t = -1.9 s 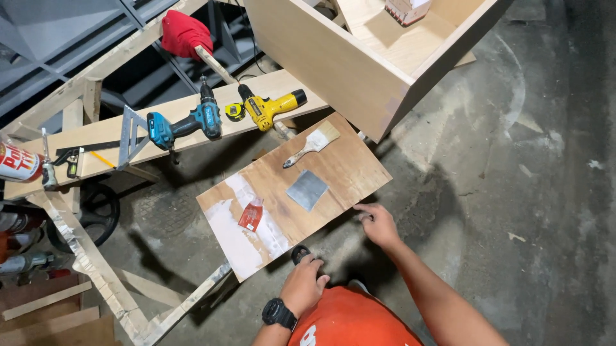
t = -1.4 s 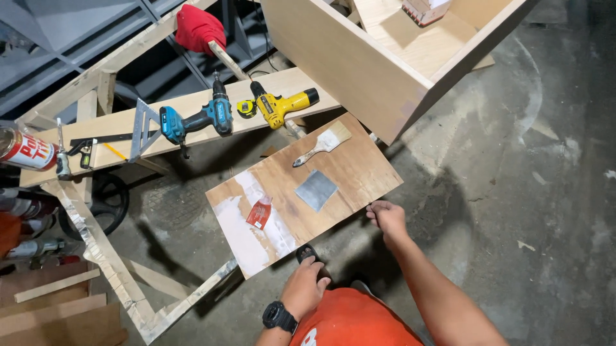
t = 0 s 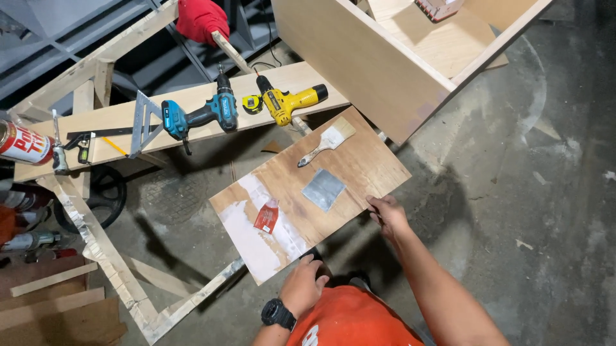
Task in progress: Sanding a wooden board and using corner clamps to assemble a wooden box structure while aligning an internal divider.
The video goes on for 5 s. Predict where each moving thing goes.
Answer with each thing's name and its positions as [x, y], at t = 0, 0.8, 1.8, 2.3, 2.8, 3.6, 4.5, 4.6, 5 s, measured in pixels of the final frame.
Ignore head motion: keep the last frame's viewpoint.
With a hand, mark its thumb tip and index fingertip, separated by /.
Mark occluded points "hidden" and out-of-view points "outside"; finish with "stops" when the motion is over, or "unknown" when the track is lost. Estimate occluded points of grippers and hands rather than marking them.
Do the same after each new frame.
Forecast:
left hand: [326, 275]/[321, 262] [325, 274]/[321, 262] [328, 271]/[324, 259] [328, 267]/[325, 258] [322, 258]/[321, 249] [277, 218]/[268, 203] [357, 194]/[356, 186] [388, 190]/[384, 174] [414, 159]/[390, 146]
right hand: [368, 196]/[380, 201] [378, 197]/[378, 198] [378, 196]/[377, 199] [377, 195]/[377, 201] [371, 217]/[369, 220] [373, 191]/[376, 199] [412, 195]/[408, 202] [419, 193]/[412, 197] [465, 124]/[472, 101]

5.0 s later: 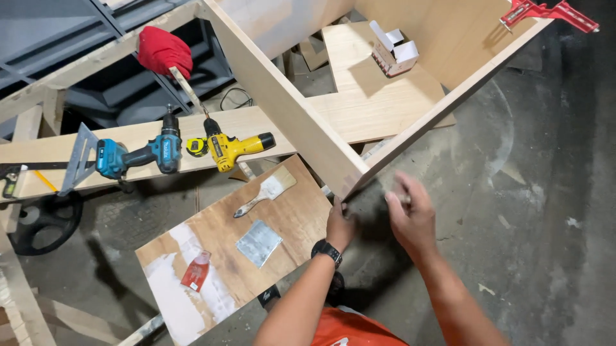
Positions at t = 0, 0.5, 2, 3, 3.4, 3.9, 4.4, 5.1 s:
left hand: [354, 216]/[334, 199] [354, 214]/[339, 198] [341, 203]/[342, 199] [345, 201]/[349, 195] [341, 203]/[342, 199] stops
right hand: [389, 196]/[396, 174] [382, 181]/[399, 148] [380, 164]/[378, 141] stops

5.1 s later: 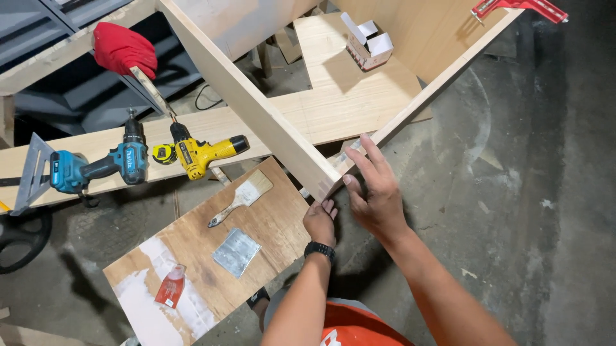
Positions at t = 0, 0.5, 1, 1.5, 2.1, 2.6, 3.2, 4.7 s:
left hand: [318, 207]/[322, 201] [318, 206]/[321, 202] [316, 204]/[318, 200] [319, 206]/[318, 203] [320, 204]/[319, 200] [328, 207]/[326, 200] [322, 206]/[308, 201] [344, 218]/[322, 179]

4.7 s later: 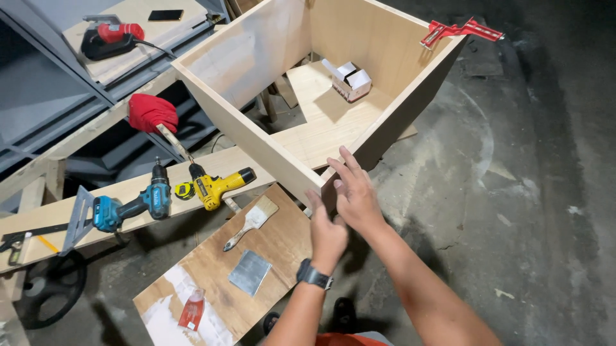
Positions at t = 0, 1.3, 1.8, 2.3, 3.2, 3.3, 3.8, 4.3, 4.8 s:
left hand: [336, 222]/[313, 191] [312, 258]/[314, 263] [318, 276]/[325, 272] [316, 277]/[322, 273] [301, 252]/[308, 239] [296, 231]/[293, 217] [320, 185]/[322, 169] [327, 193]/[319, 173] [323, 184]/[324, 171]
right hand: [339, 182]/[328, 161] [347, 211]/[350, 191] [330, 206]/[337, 175] [306, 198]/[327, 192] [316, 214]/[328, 191] [326, 215]/[329, 203] [327, 215]/[337, 186] [336, 227]/[340, 214] [325, 218]/[318, 203]

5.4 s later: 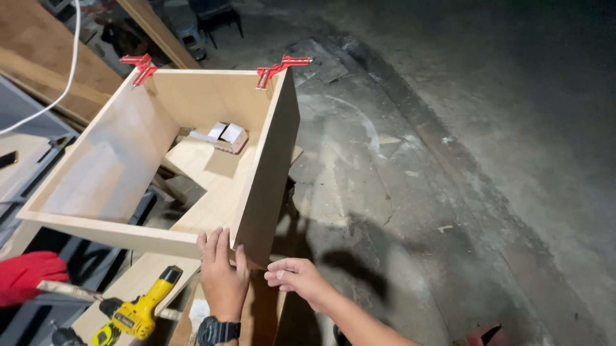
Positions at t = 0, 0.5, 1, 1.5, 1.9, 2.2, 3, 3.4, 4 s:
left hand: [237, 250]/[227, 233] outside outside outside outside outside outside outside [271, 341]/outside
right hand: [279, 273]/[269, 269] [259, 338]/[252, 339] outside outside outside outside outside outside [309, 293]/[306, 301]

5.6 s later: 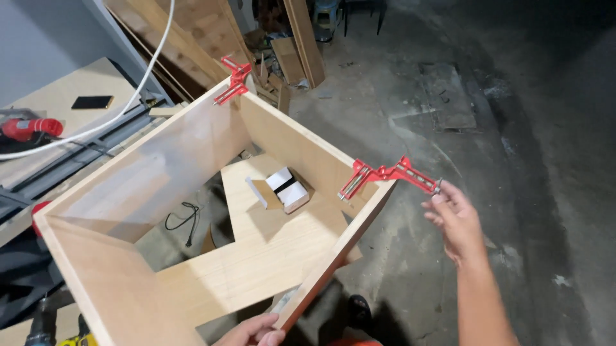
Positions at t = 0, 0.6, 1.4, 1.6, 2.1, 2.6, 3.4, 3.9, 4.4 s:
left hand: [285, 324]/[281, 307] [360, 182]/[363, 191] [359, 182]/[359, 190] [363, 198]/[364, 189] [359, 212]/[362, 195] [351, 211]/[355, 204] [345, 192]/[348, 196] [357, 201]/[351, 192] [355, 193]/[353, 192]
right hand: [436, 197]/[435, 185] [431, 189]/[424, 182] [459, 196]/[437, 192] [446, 196]/[436, 193] [437, 196]/[439, 183] [431, 200]/[430, 186] [434, 197]/[430, 186] [438, 197]/[449, 176] [440, 196]/[446, 187]

